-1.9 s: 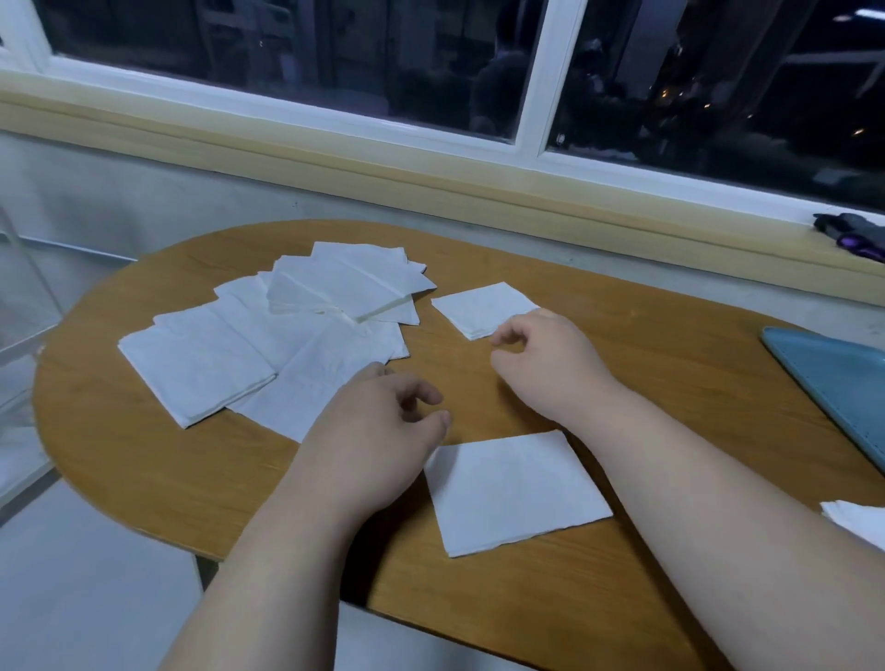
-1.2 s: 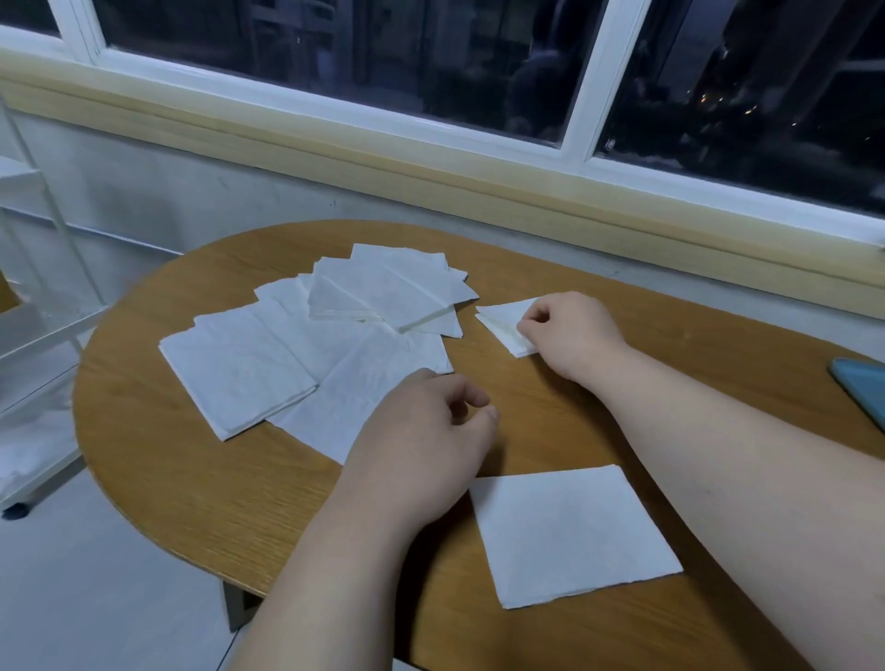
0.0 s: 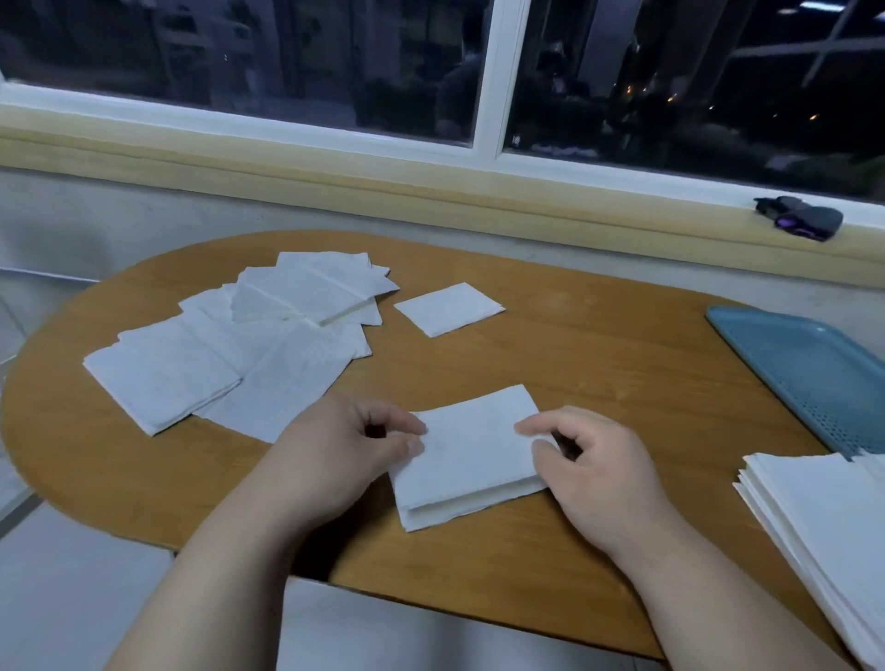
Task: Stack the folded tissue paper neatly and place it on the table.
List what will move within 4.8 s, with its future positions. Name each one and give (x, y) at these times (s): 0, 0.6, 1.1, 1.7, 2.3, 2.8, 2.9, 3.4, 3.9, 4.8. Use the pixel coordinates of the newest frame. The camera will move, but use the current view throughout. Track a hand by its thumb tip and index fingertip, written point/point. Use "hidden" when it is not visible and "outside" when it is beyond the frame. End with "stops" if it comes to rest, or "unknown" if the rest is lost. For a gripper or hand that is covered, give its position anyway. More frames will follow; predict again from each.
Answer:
folded white tissue: (470, 445) (469, 466) (450, 477) stops
creased white tissue: (448, 309) (448, 309) (448, 309) (414, 306) (403, 277) (486, 391) (510, 427) (694, 631) (704, 623) (651, 592)
left hand: (420, 434)/(427, 431) (422, 461)/(424, 449) (408, 417)/(403, 417) (379, 366)/(380, 373) (382, 351)/(351, 299) (395, 353)/(403, 371) (413, 354)/(419, 362) (666, 594)/(665, 559) outside outside/(627, 655)
right hand: (537, 441)/(512, 431) (544, 459)/(518, 448) (503, 397)/(486, 395) (427, 325)/(428, 329) (459, 252)/(451, 260) (601, 343)/(580, 354) (630, 382)/(609, 392) (803, 614)/(779, 585) outside outside/(687, 662)

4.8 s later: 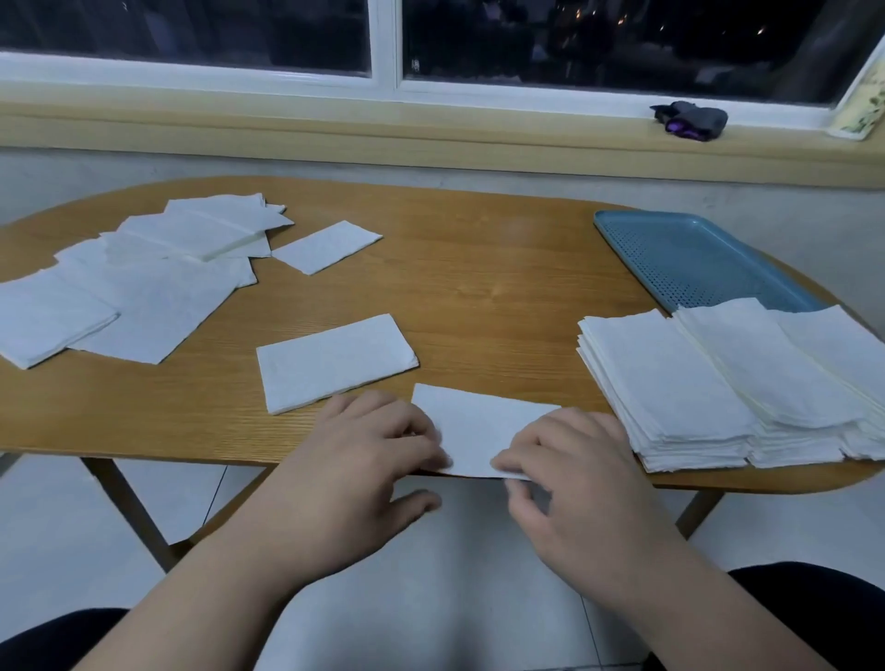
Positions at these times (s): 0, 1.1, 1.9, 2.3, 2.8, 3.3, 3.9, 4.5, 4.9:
creased white tissue: (480, 430) (336, 357) (346, 364) (345, 364) (343, 368) (343, 368) hidden hidden hidden
folded white tissue: (326, 246) (326, 246) (326, 246) (326, 246) (302, 252) (285, 269) (332, 341) (342, 365) hidden
left hand: (446, 504)/(448, 473) (277, 346)/(286, 345) (281, 358)/(285, 346) (280, 350)/(280, 341) (226, 296)/(230, 295) (232, 276)/(192, 215) (276, 337)/(289, 330) (286, 362)/(283, 341) (300, 363)/(300, 343)
right hand: (515, 479)/(499, 474) (373, 315)/(353, 317) (386, 322)/(365, 319) (365, 288)/(349, 293) (311, 253)/(314, 266) (321, 246)/(309, 249) (370, 301)/(351, 297) (384, 330)/(363, 302) (386, 345)/(348, 316)

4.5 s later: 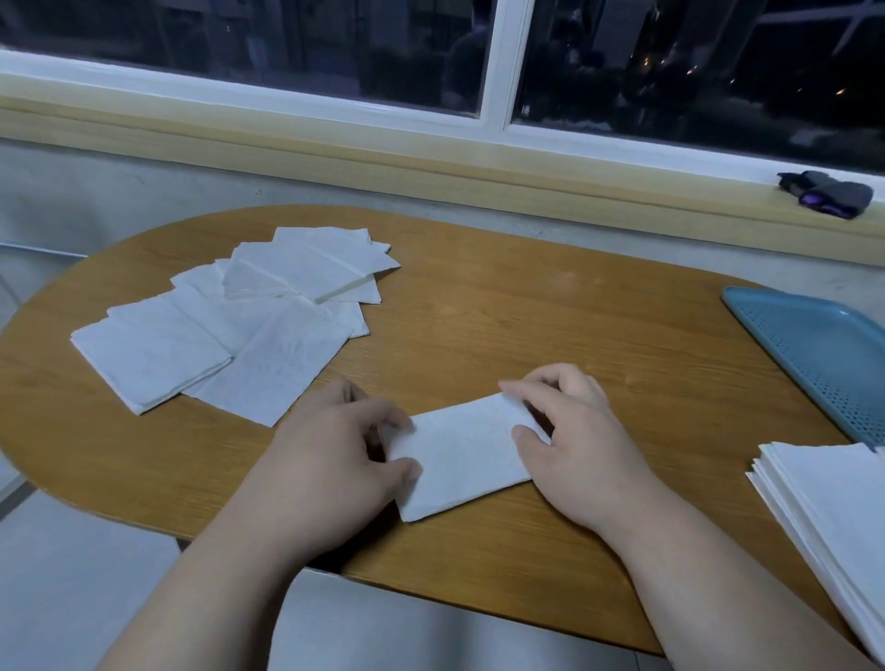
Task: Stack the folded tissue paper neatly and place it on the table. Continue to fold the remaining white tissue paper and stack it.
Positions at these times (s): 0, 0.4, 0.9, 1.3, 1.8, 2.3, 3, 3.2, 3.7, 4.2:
stack of folded white tissues: (466, 455) (473, 473) (596, 581) (852, 570) (866, 517) (825, 522) (861, 525) stops
unfolded white tissue sheet: (272, 362) (272, 362) (272, 362) (272, 362) (272, 362) (272, 362) (272, 362) (272, 362) (298, 350) (529, 424)
left hand: (419, 451)/(416, 424) (434, 454)/(433, 427) (547, 508)/(546, 478) (844, 513)/outside (871, 450)/outside (852, 466)/(853, 471) (480, 444)/(479, 435) (362, 421)/(362, 414) (221, 405)/(251, 382) (456, 488)/(480, 458)
right hand: (519, 418)/(495, 380) (531, 443)/(485, 399) (675, 558)/(663, 487) outside outside outside (565, 476)/(540, 464) (413, 416)/(405, 406) (277, 409)/(277, 387) (545, 522)/(528, 489)

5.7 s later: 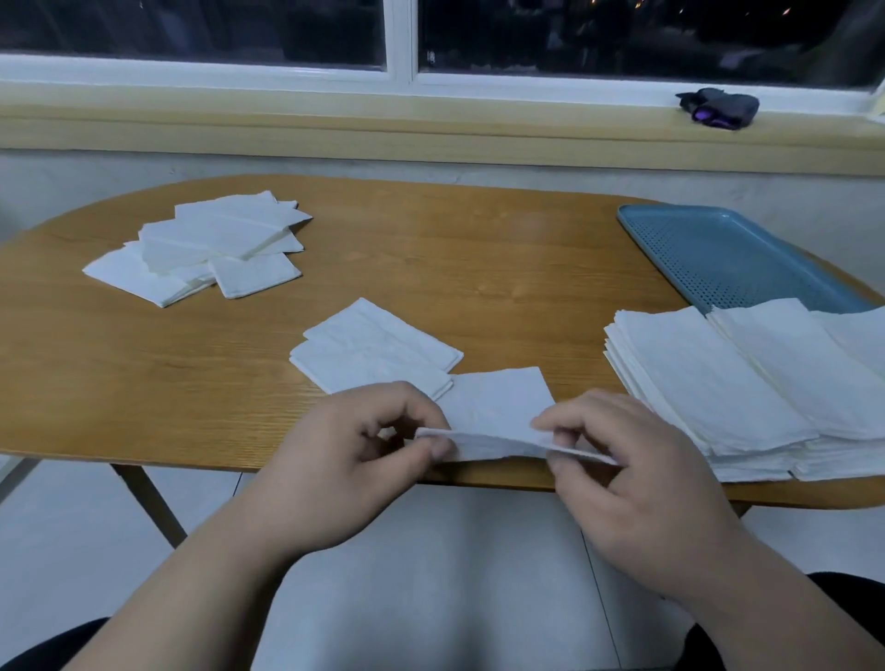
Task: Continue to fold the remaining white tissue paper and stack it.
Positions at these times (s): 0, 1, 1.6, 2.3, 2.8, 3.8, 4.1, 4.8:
unfolded white tissue sheet: (498, 419) (503, 431) (497, 395) (504, 433) (485, 424) stops
folded white tissue: (366, 365) (366, 365) (366, 365) (366, 365) (366, 365) (279, 350) (252, 308) (516, 363)
left hand: (449, 441)/(444, 441) (458, 442)/(458, 416) (437, 337)/(443, 343) (461, 406)/(476, 383) (407, 407)/(423, 382) (280, 331)/(297, 315) (298, 324)/(268, 234) (444, 345)/(472, 345)
right hand: (561, 452)/(537, 442) (542, 452)/(547, 472) (557, 343)/(562, 290) (560, 383)/(534, 363) (512, 413)/(503, 409) (382, 324)/(372, 336) (391, 300)/(383, 303) (578, 301)/(563, 286)

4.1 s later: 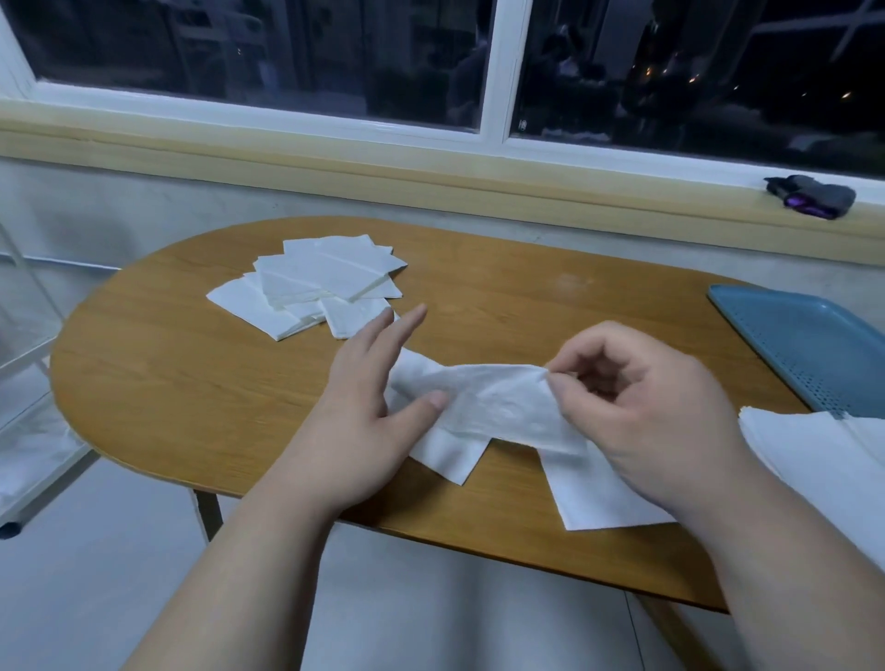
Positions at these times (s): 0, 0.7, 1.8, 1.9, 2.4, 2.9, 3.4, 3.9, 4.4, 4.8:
folded white tissue: (495, 404) (677, 469) (608, 485) (610, 481) (553, 470) (553, 470) (553, 470) hidden hidden hidden
folded white tissue: hidden (418, 420) (418, 420) (418, 420) (418, 420) (445, 424) (443, 415) (593, 467) (609, 482) (611, 478)
left hand: (443, 389)/(428, 300) (576, 426)/(611, 432) (560, 444)/(577, 442) (582, 467)/(584, 458) (479, 434)/(495, 434) (410, 399)/(419, 400) (417, 391)/(426, 363) (510, 420)/(540, 371) (556, 431)/(578, 442) (560, 439)/(582, 442)
right hand: (550, 381)/(550, 387) (719, 397)/(703, 380) (640, 476)/(633, 482) (634, 477)/(628, 484) (554, 453)/(542, 446) (501, 411)/(495, 425) (494, 388)/(496, 404) (641, 403)/(648, 398) (665, 430)/(656, 409) (681, 453)/(650, 429)

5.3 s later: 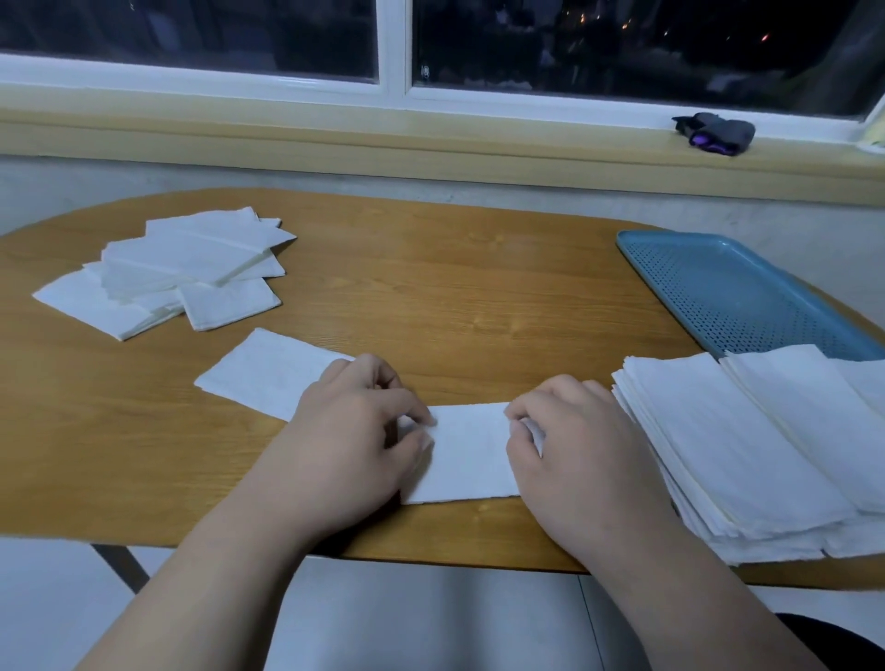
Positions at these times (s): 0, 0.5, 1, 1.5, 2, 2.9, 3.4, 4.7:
folded white tissue: (467, 452) (522, 435) (522, 435) (522, 435) (522, 435) hidden hidden hidden
folded white tissue: (272, 374) (272, 374) (255, 376) (290, 383) (408, 443) (485, 440) (480, 449) hidden
folded white tissue: hidden hidden hidden (258, 393) (258, 393) (258, 393) (258, 393) (411, 449)
left hand: (429, 427)/(438, 418) (246, 403)/(283, 384) (231, 401)/(268, 383) (255, 367)/(265, 377) (392, 389)/(408, 395) (440, 403)/(438, 406) (443, 416)/(438, 422) (372, 403)/(374, 342)
right hand: (519, 418)/(503, 418) (307, 412)/(314, 390) (312, 400)/(312, 422) (376, 327)/(369, 350) (474, 386)/(481, 322) (553, 424)/(527, 401) (551, 449)/(537, 423) (465, 408)/(472, 346)

